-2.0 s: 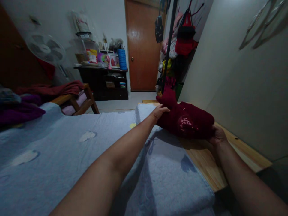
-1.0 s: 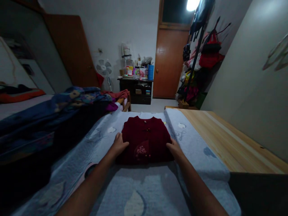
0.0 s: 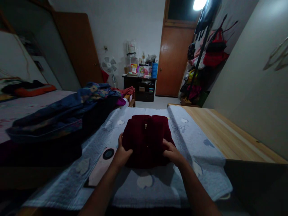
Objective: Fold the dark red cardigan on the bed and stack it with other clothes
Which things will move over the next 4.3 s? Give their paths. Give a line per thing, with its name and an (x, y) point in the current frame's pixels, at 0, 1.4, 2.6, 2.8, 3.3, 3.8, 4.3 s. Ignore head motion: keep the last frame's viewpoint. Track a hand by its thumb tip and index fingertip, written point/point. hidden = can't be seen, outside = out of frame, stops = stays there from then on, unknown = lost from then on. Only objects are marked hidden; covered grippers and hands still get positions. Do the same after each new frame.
dark red cardigan: (147, 141) (148, 153) (150, 146) (150, 146) (149, 146) (151, 140) (153, 142)
left hand: (132, 149)/(124, 133) (134, 154)/(127, 144) unknown
right hand: (163, 156)/(154, 149) (158, 155)/(155, 147) (180, 128)/(180, 126) (164, 133)/(167, 125) (165, 138)/(163, 132) (176, 130)/(177, 124) (160, 128)/(161, 129)

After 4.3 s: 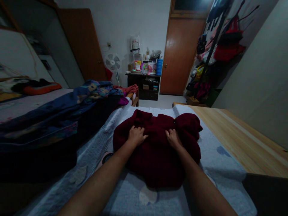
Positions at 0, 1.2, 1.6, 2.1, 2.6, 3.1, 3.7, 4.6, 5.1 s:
dark red cardigan: (158, 147) (156, 148) (157, 147) (158, 144) (156, 144) (155, 144) (161, 134) (153, 143) (155, 145)
left hand: (149, 135)/(145, 129) (138, 114)/(139, 115) (132, 124)/(132, 116) (136, 139)/(130, 129) (136, 157)/(137, 135) (133, 145)/(136, 139) (157, 146)/(158, 146) unknown
right hand: (166, 130)/(166, 132) (170, 117)/(169, 117) (181, 120)/(183, 113) (189, 137)/(192, 130) (170, 145)/(181, 133) (176, 145)/(175, 138) (174, 124)/(169, 117) (167, 125)/(173, 119) (160, 140)/(154, 133)

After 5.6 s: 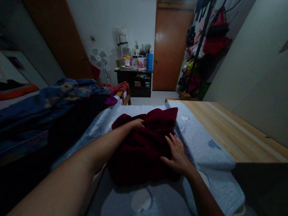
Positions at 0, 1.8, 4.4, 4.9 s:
dark red cardigan: (145, 147) (144, 138) (145, 140) (148, 139)
left hand: (144, 130)/(146, 126) (132, 132)/(135, 119) (107, 116)/(106, 113) (141, 142)/(137, 135)

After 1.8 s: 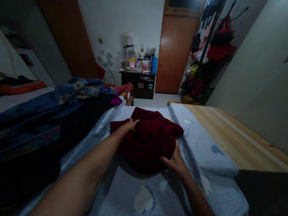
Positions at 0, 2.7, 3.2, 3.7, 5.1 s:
left hand: (136, 133)/(139, 120) (114, 115)/(113, 113) (145, 143)/(141, 135) (137, 135)/(140, 131) (147, 151)/(149, 151)

